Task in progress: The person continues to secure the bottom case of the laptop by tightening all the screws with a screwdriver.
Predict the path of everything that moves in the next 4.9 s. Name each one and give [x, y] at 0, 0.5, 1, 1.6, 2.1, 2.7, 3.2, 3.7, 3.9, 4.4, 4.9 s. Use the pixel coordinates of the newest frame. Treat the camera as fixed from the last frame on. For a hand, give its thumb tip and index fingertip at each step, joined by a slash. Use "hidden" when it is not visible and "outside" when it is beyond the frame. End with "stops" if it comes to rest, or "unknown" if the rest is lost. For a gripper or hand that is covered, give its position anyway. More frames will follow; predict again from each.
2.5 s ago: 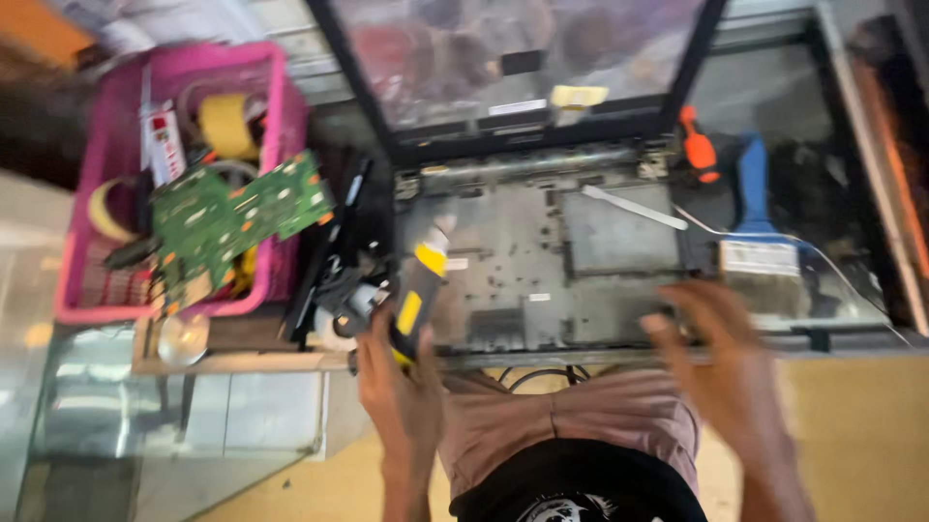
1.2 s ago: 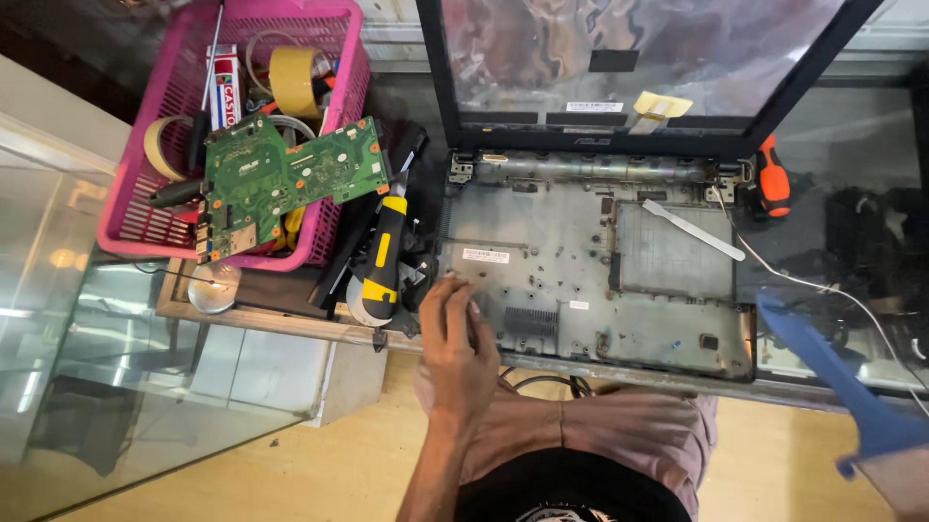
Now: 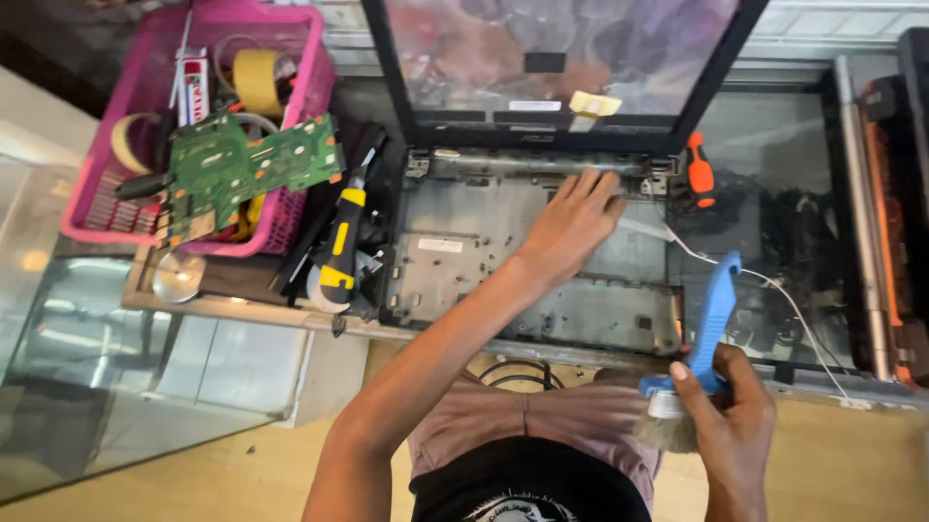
blue-handled paintbrush: [700, 362] [705, 365] [712, 362] [712, 363] [713, 363] [772, 383] [564, 196] [538, 157] [496, 180] [528, 188] [591, 314]
flat silver pry tool: [639, 226] [667, 221] [698, 221] [739, 220] stops
open black laptop chassis with screen frame: [537, 188] [537, 188] [537, 188] [538, 187] [549, 177] [552, 164] [556, 170] [554, 177] [561, 175] [557, 168] [581, 147]
left hand: [597, 215]/[613, 202] [658, 236]/[651, 216] [738, 255]/[744, 252] [417, 109]/[399, 81] [423, 71]/[428, 59] [419, 41]/[420, 31] [410, 37]/[415, 28] [406, 42]/[407, 28] [410, 46]/[409, 29] [395, 61]/[400, 43] [417, 25]/[412, 1]
right hand: [676, 366]/[687, 356] [680, 368]/[686, 356] [688, 364]/[689, 358] [688, 362]/[690, 348] [694, 361]/[701, 330] [748, 387]/[763, 360] [524, 188]/[522, 168] [509, 154]/[502, 141] [467, 175]/[460, 172] [506, 208]/[504, 175] [607, 315]/[553, 321]

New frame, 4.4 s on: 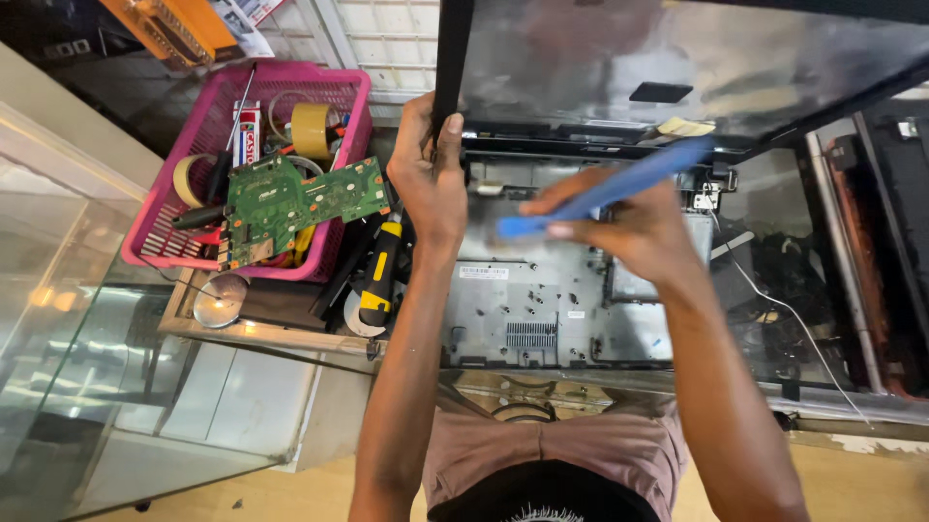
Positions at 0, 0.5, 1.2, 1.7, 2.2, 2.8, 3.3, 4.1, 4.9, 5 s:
blue-handled paintbrush: [566, 212] [615, 323] [622, 308] [667, 331] [663, 387] [754, 386] [737, 375] [727, 354] [696, 327] [683, 330]
open black laptop chassis with screen frame: [573, 203] [593, 185] [600, 164] [581, 178] [595, 169] [589, 180] [567, 209] [552, 228] [559, 162] [545, 163]
left hand: [452, 114]/[452, 102] [473, 88]/[468, 71] [502, 47]/[499, 53] [528, 43]/[527, 39] [529, 46]/[518, 30] [453, 126]/[427, 120] [453, 147]/[457, 156] [364, 161]/[438, 141] [398, 152]/[392, 132] [390, 146]/[375, 116]
right hand: [545, 230]/[544, 203] [626, 328]/[581, 332] [608, 316]/[601, 292] [636, 330]/[676, 291] [633, 403]/[653, 364] [735, 363]/[725, 361] [721, 355]/[709, 343] [705, 330]/[705, 315] [677, 312]/[675, 298] [667, 314]/[666, 297]

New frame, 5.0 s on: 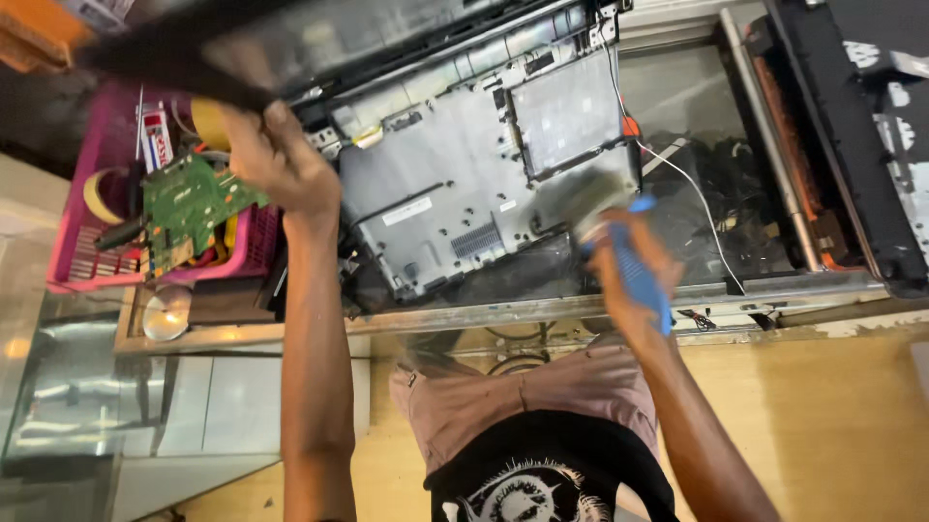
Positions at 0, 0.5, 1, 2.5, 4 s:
blue-handled paintbrush: [624, 246] [563, 267] [625, 236] [677, 302] [679, 291]
open black laptop chassis with screen frame: [464, 101] [463, 96] [457, 103] [402, 100] [488, 186]
left hand: [269, 107]/[245, 77] [273, 120]/[266, 89] [247, 130]/[221, 100] [161, 101]/[107, 62] [354, 125]/[361, 116]
right hand: [606, 234]/[603, 216] [593, 331]/[554, 251] [602, 229]/[605, 204] [668, 310]/[633, 291] [644, 284]/[639, 249]

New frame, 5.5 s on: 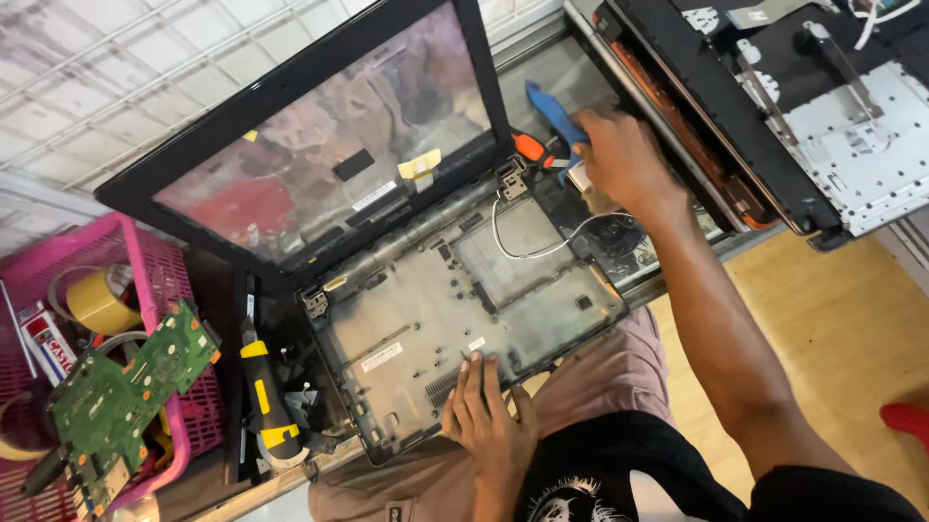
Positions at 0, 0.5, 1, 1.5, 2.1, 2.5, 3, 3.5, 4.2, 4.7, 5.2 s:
thin white antenna wire: [559, 245] [510, 213] [618, 252] [595, 250] [530, 275] [525, 285] [523, 286] [523, 290] [525, 287] [527, 288] [537, 282]
left hand: [506, 385]/[492, 359] [464, 280]/[469, 233] [490, 204]/[508, 177] [503, 215]/[509, 180] [498, 211]/[499, 207] [494, 203]/[500, 199] [496, 203]/[495, 202] [505, 204]/[496, 196] [482, 211]/[509, 206] [480, 219]/[504, 209] [492, 212]/[504, 208]
right hand: [578, 150]/[574, 131] [508, 246]/[505, 233] [520, 236]/[520, 227] [506, 290]/[503, 278] [508, 182]/[519, 163] [506, 193]/[518, 179] [514, 186]/[516, 179] [508, 195]/[516, 183] [516, 187]/[521, 183] [510, 191]/[528, 177] [506, 198]/[519, 189]

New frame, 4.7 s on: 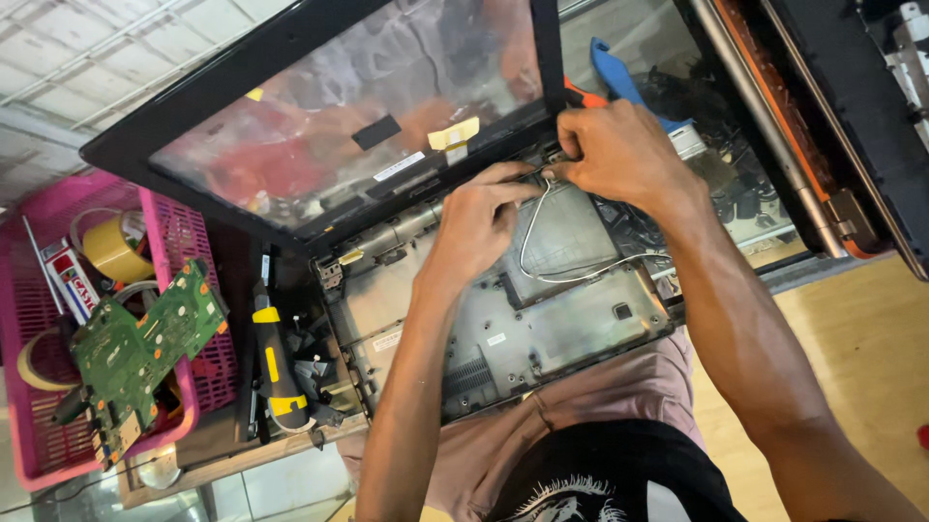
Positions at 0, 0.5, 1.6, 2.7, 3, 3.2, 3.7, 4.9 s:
thin white antenna wire: [559, 280] [565, 276] [563, 277] [561, 260] [563, 261] [563, 259] [558, 273] [556, 273]
left hand: [516, 203]/[545, 195] [530, 196]/[545, 193] [531, 195]/[549, 191] [533, 191]/[536, 192] [524, 192]/[543, 194] [514, 204]/[539, 198] [513, 199]/[550, 180] [512, 200]/[553, 174]
right hand: [554, 173]/[578, 159] [548, 179]/[565, 170] [562, 176]/[564, 179] [561, 184]/[566, 174] [559, 186]/[566, 174] [555, 169]/[574, 161] [562, 170]/[577, 166] [551, 155]/[582, 162]

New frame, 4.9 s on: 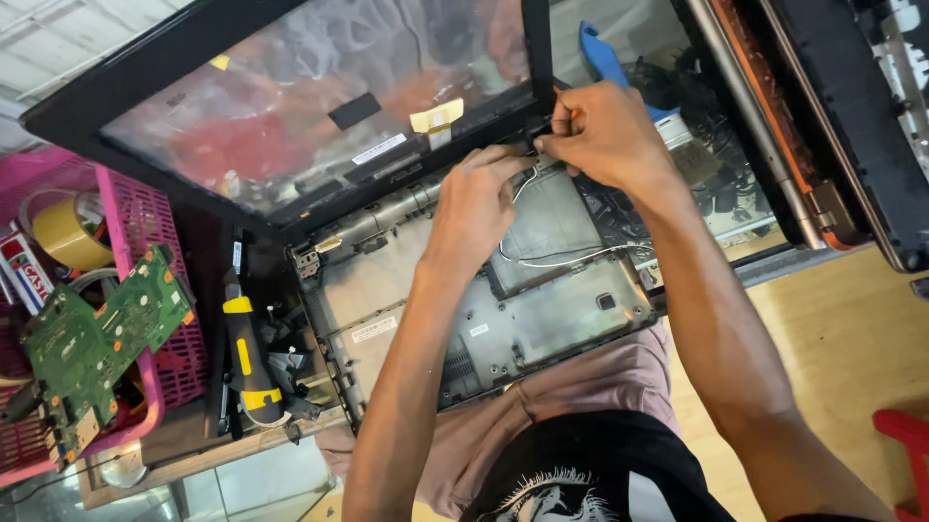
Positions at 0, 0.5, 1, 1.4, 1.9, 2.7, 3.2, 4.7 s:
thin white antenna wire: [540, 264] [542, 265] [543, 264] [543, 264] [547, 264] [548, 263] [564, 260] [567, 261]
left hand: [496, 189]/[538, 162] [502, 182]/[535, 143] [499, 190]/[533, 151] [533, 177]/[536, 154] [532, 165]/[528, 161] [527, 160]/[538, 144] stops
right hand: [536, 143]/[568, 150] [554, 157]/[563, 165] [557, 155]/[563, 158] [557, 154]/[565, 156] [556, 158]/[564, 155] [554, 166]/[568, 162] [570, 226]/[578, 231] [556, 238]/[559, 216]

